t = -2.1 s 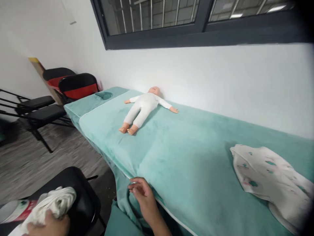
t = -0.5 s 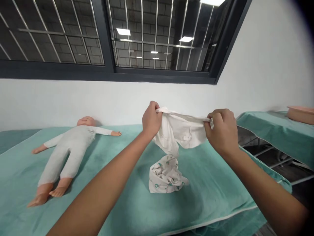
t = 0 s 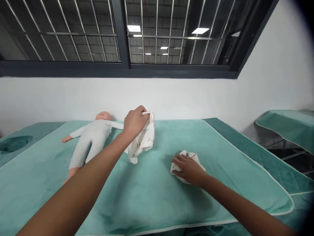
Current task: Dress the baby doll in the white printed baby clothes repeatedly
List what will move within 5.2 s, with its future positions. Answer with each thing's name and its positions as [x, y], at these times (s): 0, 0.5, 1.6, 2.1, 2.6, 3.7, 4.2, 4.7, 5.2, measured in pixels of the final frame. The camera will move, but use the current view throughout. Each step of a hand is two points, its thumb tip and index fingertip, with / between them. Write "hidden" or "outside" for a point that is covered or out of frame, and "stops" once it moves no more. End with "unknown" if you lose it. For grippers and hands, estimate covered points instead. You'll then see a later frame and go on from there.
white printed baby shirt: [143, 139] [140, 150] [151, 152] [150, 150] [152, 149] [152, 145] stops
white printed baby pants: [188, 166] [210, 166] [210, 166] [210, 166] [210, 166] [210, 166] [210, 166] [204, 160] [206, 172]
left hand: [146, 115]/[146, 117] [150, 131]/[151, 130] [127, 126]/[125, 123] [133, 134]/[132, 130] [144, 138]/[141, 135] [153, 141]/[152, 138] [147, 157]/[145, 163] [147, 159]/[146, 165] [138, 157]/[141, 155]
right hand: [175, 171]/[173, 164] [170, 153]/[168, 141] [186, 127]/[180, 127] [172, 134]/[167, 129] [160, 137]/[161, 134] [156, 139]/[155, 136] [165, 163]/[160, 156] [202, 165]/[204, 157] [188, 172]/[186, 161]

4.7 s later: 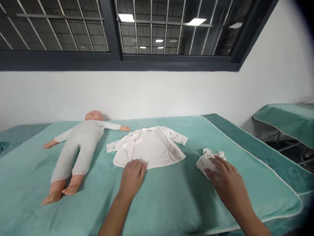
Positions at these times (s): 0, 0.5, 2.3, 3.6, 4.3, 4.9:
baby doll: [85, 134] [85, 134] [149, 141] [159, 139] stops
white printed baby shirt: [149, 147] [149, 147] [149, 147] [140, 159] stops
white printed baby pants: [210, 164] [216, 164] stops
left hand: [145, 164]/[144, 171] [134, 163]/[137, 161] [146, 147]/[145, 142] [133, 145]/[132, 141] [133, 144]/[135, 143] [134, 143]/[133, 139]
right hand: [208, 169]/[209, 160] [193, 178]/[190, 166] [148, 122]/[152, 121] [131, 137]/[134, 135] [133, 140]/[136, 138] [172, 126]/[173, 130]

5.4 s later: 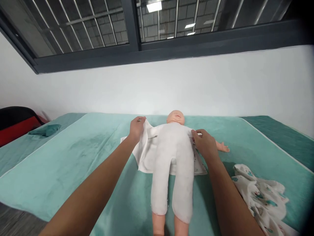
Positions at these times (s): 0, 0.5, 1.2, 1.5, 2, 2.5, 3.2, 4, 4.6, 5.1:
baby doll: [174, 142] [173, 140] [166, 143] [167, 142] [163, 140] [163, 140] [156, 141] [155, 142] stops
white printed baby shirt: [147, 152] [148, 150] [154, 149] [158, 152] [154, 147] [150, 146] [178, 159] [178, 157] [178, 152] [185, 150]
left hand: [145, 118]/[146, 121] [155, 122]/[155, 125] [163, 122]/[160, 125] [165, 148]/[156, 151] [135, 145]/[135, 135] [127, 138]/[134, 126] [187, 133]/[190, 123] [181, 129]/[183, 124] [180, 129]/[182, 124] [176, 129]/[180, 127]
right hand: [193, 131]/[194, 134] [182, 133]/[190, 126] [174, 136]/[178, 128] [174, 136]/[177, 128] [176, 137]/[176, 130] [175, 139]/[174, 136] [176, 144]/[171, 136] [188, 140]/[189, 143] [186, 143]/[188, 141] [203, 131]/[204, 132]

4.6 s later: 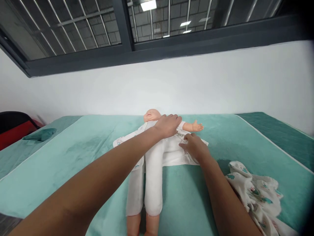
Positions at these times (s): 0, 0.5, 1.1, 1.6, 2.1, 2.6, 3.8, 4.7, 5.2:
white printed baby shirt: [175, 152] [181, 150] [182, 148] [161, 139] [158, 141] [140, 150] [127, 176] stops
white printed baby pants: [255, 193] [255, 193] [255, 193] [255, 193] [255, 193] [255, 193] [255, 193] [246, 199] [253, 198]
right hand: [182, 143]/[184, 140] [198, 130]/[199, 131] [185, 132]/[181, 125] [163, 157]/[160, 150] [163, 159]/[163, 159] [170, 156]/[172, 164] [174, 176]/[172, 170] [251, 184]/[249, 177] [243, 173]/[268, 185]

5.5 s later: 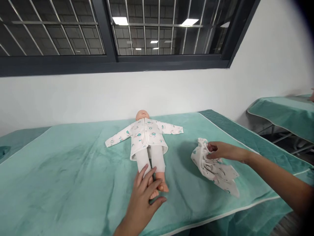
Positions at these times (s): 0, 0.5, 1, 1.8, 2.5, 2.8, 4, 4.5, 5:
white printed baby pants: [213, 167] [169, 174] [146, 168] [146, 173] [151, 175] [143, 167] [155, 175] [165, 188] [165, 194]
left hand: [160, 193]/[162, 180] [158, 153]/[157, 140] [139, 149]/[142, 144] [146, 148]/[147, 140] [147, 150]/[149, 138] [138, 138]/[142, 131] [153, 170]/[158, 160] [160, 176]/[159, 176] [166, 181]/[164, 176]
right hand: [208, 155]/[213, 152] [150, 145]/[154, 144] [143, 127]/[152, 133] [135, 134]/[139, 140] [144, 131]/[142, 137] [146, 149]/[143, 158] [158, 143]/[149, 145] [169, 172]/[164, 171] [167, 178]/[168, 186]

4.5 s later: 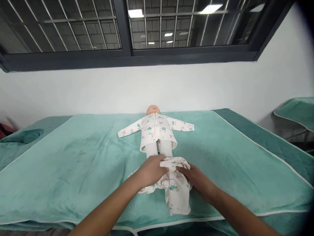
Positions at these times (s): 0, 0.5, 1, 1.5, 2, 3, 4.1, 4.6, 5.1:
white printed baby pants: [172, 182] [173, 186] [172, 187] [173, 181] [161, 159] [155, 166] [156, 163] [155, 165] [159, 164]
left hand: [168, 168]/[167, 168] [174, 173]/[172, 169] [174, 172]/[170, 171] [176, 162]/[171, 165] [165, 136]/[164, 137] [146, 147]/[148, 145] [147, 151]/[145, 150] [148, 151]/[147, 148] [152, 142]/[152, 141]
right hand: [178, 165]/[172, 164] [175, 171]/[175, 178] [175, 170]/[173, 178] [180, 162]/[175, 160] [172, 137]/[173, 141] [145, 153]/[152, 149] [154, 149]/[156, 146] [154, 155]/[157, 153] [158, 139]/[156, 142]

